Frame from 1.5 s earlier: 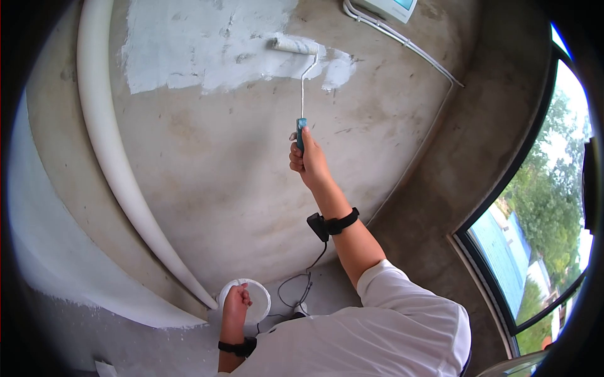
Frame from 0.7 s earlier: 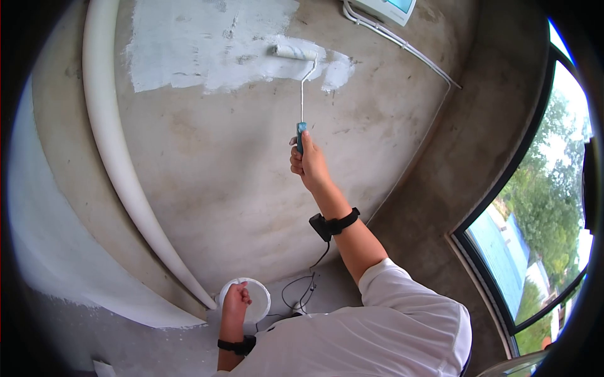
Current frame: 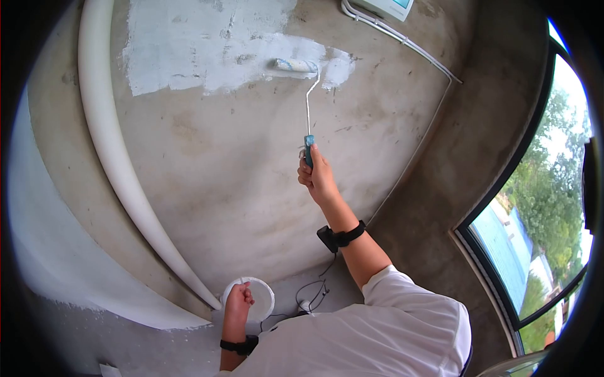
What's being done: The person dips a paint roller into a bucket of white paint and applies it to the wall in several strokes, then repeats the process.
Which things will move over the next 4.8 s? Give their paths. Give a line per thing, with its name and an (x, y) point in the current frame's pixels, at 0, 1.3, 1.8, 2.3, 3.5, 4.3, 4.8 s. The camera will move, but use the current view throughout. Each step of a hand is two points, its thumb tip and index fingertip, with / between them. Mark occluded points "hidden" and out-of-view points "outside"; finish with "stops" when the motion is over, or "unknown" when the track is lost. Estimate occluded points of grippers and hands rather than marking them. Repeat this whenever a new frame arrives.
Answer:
paint roller with blue handle: (308, 97) (317, 86) (318, 77) (320, 76) (297, 101) (292, 114) (291, 109)
right hand: (313, 145)/(305, 160) (320, 132)/(310, 147) (319, 124)/(309, 139) (329, 120)/(318, 137) (308, 146)/(299, 161) (300, 159)/(291, 175) (298, 154)/(289, 171)

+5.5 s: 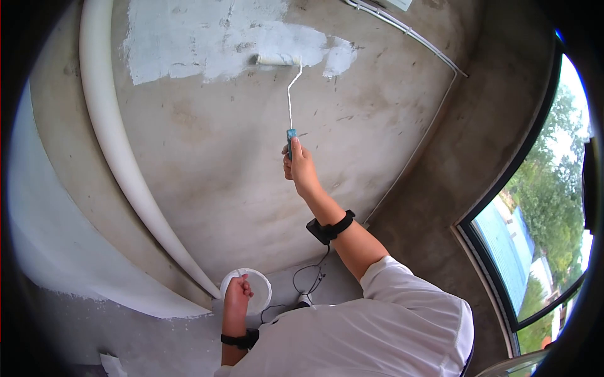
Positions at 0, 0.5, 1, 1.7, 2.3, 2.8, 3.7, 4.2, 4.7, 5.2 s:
paint roller with blue handle: (289, 91) (290, 104) (349, 78) (343, 67) (329, 89) (354, 71) (355, 53) (343, 49) (347, 52) (358, 61)
white paint bucket: (248, 292) (254, 292) (258, 286) (264, 281) (264, 281) (263, 284) (254, 289) (243, 285) (250, 287) (251, 290)
right hand: (294, 137)/(285, 154) (300, 150)/(292, 166) (350, 122)/(342, 136) (344, 109)/(338, 122) (333, 130)/(327, 143) (370, 110)/(368, 118) (398, 79)/(408, 83) (387, 76)/(401, 80) (392, 81)/(406, 84) (398, 90)/(412, 94)

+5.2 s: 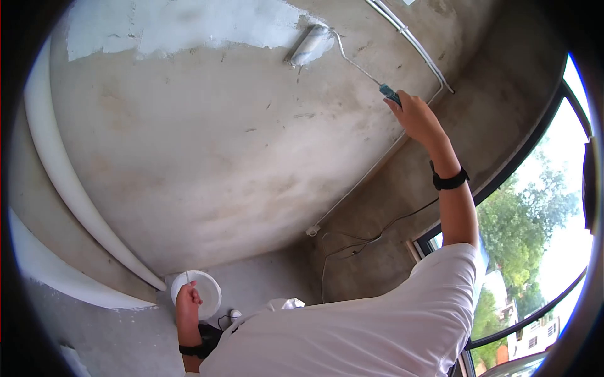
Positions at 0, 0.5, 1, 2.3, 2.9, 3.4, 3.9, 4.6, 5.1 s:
paint roller with blue handle: (346, 59) (336, 77) (345, 64) (341, 75) (345, 64) (338, 75) (347, 68) (355, 66) (368, 75)
white paint bucket: (198, 295) (202, 300) (191, 305) (194, 302) (194, 302) (191, 301) (193, 300) (193, 301) (197, 293)
right hand: (386, 100)/(400, 107) (351, 128)/(353, 143) (335, 107)/(325, 121) (344, 117)/(341, 136) (345, 104)/(338, 122) (342, 116)/(338, 136) (353, 110)/(349, 130) (363, 107)/(363, 126) (400, 124)/(403, 127)

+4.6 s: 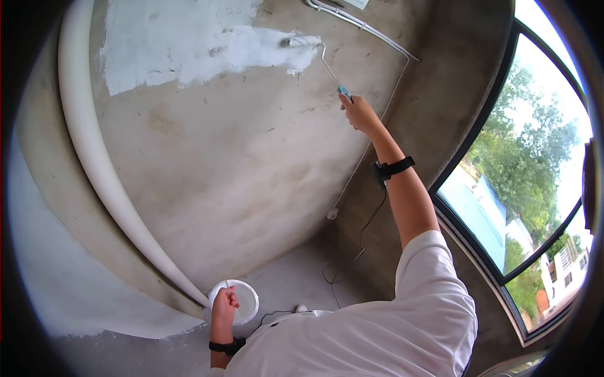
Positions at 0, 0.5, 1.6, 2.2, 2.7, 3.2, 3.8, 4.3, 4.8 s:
paint roller with blue handle: (324, 62) (336, 67) (309, 63) (277, 84) (265, 81) (316, 90) (295, 111) (291, 92) (293, 85)
white paint bucket: (236, 303) (239, 293) (246, 289) (223, 308) (224, 318) (244, 292) (259, 287) (238, 307) (225, 312)
left hand: (228, 289)/(234, 289) (223, 283)/(228, 283) (226, 282)/(231, 280) (208, 301)/(214, 298) (209, 309)/(213, 306) (226, 284)/(231, 282) (237, 285)/(242, 282) (218, 305)/(222, 301) (207, 306)/(213, 303)
right hand: (340, 94)/(344, 110) (373, 99)/(377, 101) (347, 83)/(358, 85) (325, 98)/(333, 96) (311, 96)/(325, 96) (350, 109)/(360, 111) (307, 152)/(309, 164) (296, 131)/(293, 146) (295, 122)/(291, 140)

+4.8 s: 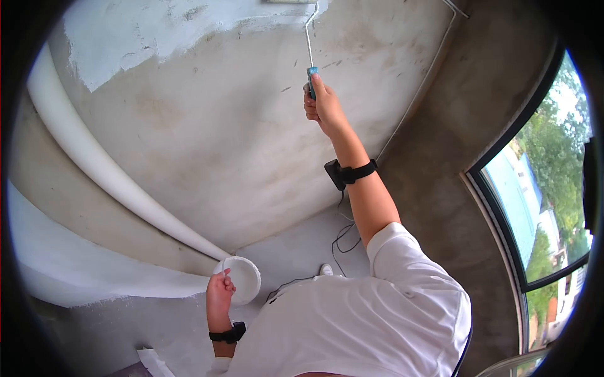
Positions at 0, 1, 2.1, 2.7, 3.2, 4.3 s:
paint roller with blue handle: (308, 31) (319, 43) outside outside outside outside
white paint bucket: (239, 280) (246, 273) (260, 272) (261, 269) (243, 285) (252, 293)
left hand: (220, 274)/(228, 270) (225, 267)/(231, 264) (239, 265)/(245, 261) (241, 261)/(246, 257) (228, 275)/(234, 272) (233, 287)/(238, 281)
right hand: (314, 74)/(310, 95) (339, 87)/(342, 107) outside outside outside outside

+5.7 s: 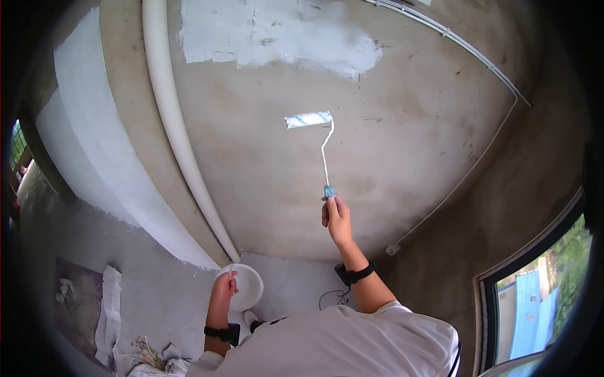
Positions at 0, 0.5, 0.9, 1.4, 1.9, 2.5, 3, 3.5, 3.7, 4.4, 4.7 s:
paint roller with blue handle: (323, 150) (274, 35) (280, 49) (279, 20) (308, 35) (320, 5) (377, 25) (316, 2) (347, 13) outside (374, 16)
white paint bucket: (241, 287) (211, 274) (203, 268) (202, 263) (193, 262) (204, 256) (225, 245) (226, 251) (220, 254) (204, 261) (202, 263)
left hand: (230, 274)/(237, 273) (206, 263)/(213, 263) (200, 257)/(206, 257) (198, 253)/(205, 252) (189, 247)/(196, 248) (195, 242)/(202, 243) (213, 232)/(220, 234) (214, 235)/(221, 238) (209, 239)/(216, 240) (196, 246)/(203, 247) (192, 250)/(199, 251)
right hand: (330, 197)/(323, 202) (283, 70)/(278, 83) (281, 91)/(275, 104) (282, 60)/(275, 74) (336, 72)/(338, 89) (360, 15)/(381, 34) (414, 44)/(431, 63) (355, 14)/(378, 32) (384, 27)/(402, 47) (342, 3)/(370, 18) (410, 28)/(432, 49)

